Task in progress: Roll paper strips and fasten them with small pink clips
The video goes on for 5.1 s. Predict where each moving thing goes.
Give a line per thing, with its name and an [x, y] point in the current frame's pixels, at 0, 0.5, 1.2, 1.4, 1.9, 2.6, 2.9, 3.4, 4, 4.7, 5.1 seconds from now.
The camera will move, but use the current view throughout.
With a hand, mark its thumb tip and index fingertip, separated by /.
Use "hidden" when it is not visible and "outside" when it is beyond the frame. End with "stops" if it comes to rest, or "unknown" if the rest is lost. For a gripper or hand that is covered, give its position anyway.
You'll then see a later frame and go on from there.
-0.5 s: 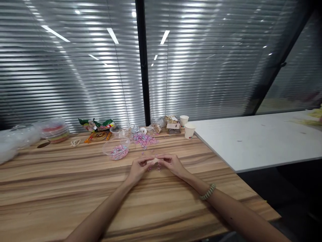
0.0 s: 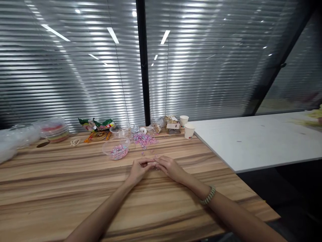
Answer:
folded cream paper strip: [155, 161] [159, 155] [157, 156] [157, 155] [156, 155] [157, 156] [158, 154] [154, 158] [154, 159] [154, 167] [153, 167]
small pink clip: [158, 169] [158, 169] [157, 164] [158, 164] [154, 162] [153, 162] [153, 163] [152, 163] [151, 160] hidden hidden
left hand: [155, 165]/[156, 162] [154, 163]/[154, 161] [154, 163]/[155, 163] [154, 163]/[154, 163] [153, 161]/[152, 163] [158, 166]/[159, 167] [160, 169]/[159, 171] [151, 159]/[155, 166] [151, 160]/[151, 153] [156, 171]/[157, 165] [154, 170]/[154, 167]
right hand: [159, 168]/[153, 161] [165, 158]/[160, 156] [163, 161]/[157, 153] [162, 163]/[155, 154] [160, 165]/[154, 159] [161, 164]/[157, 163] [162, 162]/[158, 161] [160, 164]/[155, 164] [161, 164]/[155, 165] [162, 172]/[156, 175] [160, 171]/[155, 173]

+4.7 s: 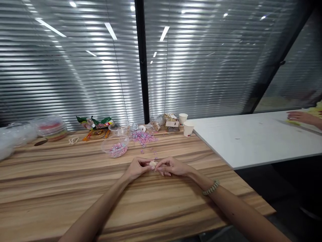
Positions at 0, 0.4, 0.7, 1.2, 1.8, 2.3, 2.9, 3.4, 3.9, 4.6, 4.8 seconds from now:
folded cream paper strip: [153, 164] [151, 165] [153, 164] [152, 163] [156, 156] [156, 155] [153, 162] [154, 162] [155, 159] [158, 155] [158, 156]
left hand: [154, 168]/[156, 163] [152, 167]/[152, 165] [152, 164]/[152, 163] [153, 164]/[152, 164] [154, 161]/[156, 164] [152, 158]/[152, 165] [151, 157]/[153, 159] [149, 156]/[149, 158] [154, 162]/[154, 157] [152, 160]/[155, 158] [156, 163]/[159, 164]
right hand: [161, 169]/[155, 172] [159, 168]/[154, 170] [159, 168]/[154, 162] [158, 169]/[155, 166] [160, 157]/[158, 164] [160, 156]/[156, 162] [162, 165]/[156, 161] [161, 165]/[155, 164] [160, 163]/[155, 161] [161, 158]/[156, 152] [161, 156]/[156, 157]

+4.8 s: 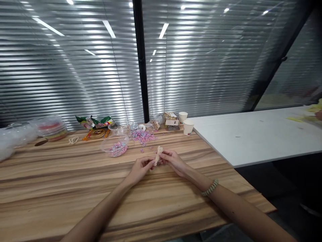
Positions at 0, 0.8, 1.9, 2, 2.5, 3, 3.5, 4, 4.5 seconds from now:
folded cream paper strip: [158, 155] [161, 158] [162, 154] [160, 154] [159, 152] [155, 159] [155, 164] [154, 161] [156, 159]
small pink clip: [155, 162] [154, 160] [156, 158] [155, 158] [155, 155] [154, 160] [155, 162] [154, 161] [155, 158]
left hand: [156, 162]/[158, 163] [153, 163]/[155, 163] [151, 156]/[152, 159] [152, 156]/[153, 159] [150, 155]/[153, 152] [155, 161]/[156, 155] [157, 164]/[157, 163] [156, 163]/[157, 160] [156, 166]/[156, 155]
right hand: [161, 155]/[155, 156] [160, 163]/[163, 161] [158, 156]/[155, 158] [157, 157]/[154, 158] [162, 151]/[154, 153] [158, 160]/[155, 165] [159, 164]/[156, 172] [160, 164]/[155, 166] [161, 162]/[157, 164]

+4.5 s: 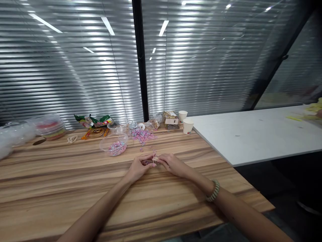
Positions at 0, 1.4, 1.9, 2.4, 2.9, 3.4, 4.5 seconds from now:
folded cream paper strip: [155, 159] [158, 153] [158, 153] [156, 153] [153, 157] [154, 159] [153, 160]
left hand: [155, 165]/[156, 155] [156, 164]/[158, 168] [152, 157]/[151, 165] [150, 154]/[146, 161] [148, 152]/[154, 153] [149, 153]/[155, 155] [155, 162]/[156, 159]
right hand: [160, 162]/[156, 163] [162, 154]/[161, 158] [159, 155]/[156, 159] [160, 157]/[157, 159] [162, 161]/[158, 157] [161, 163]/[157, 159] [159, 164]/[155, 161]

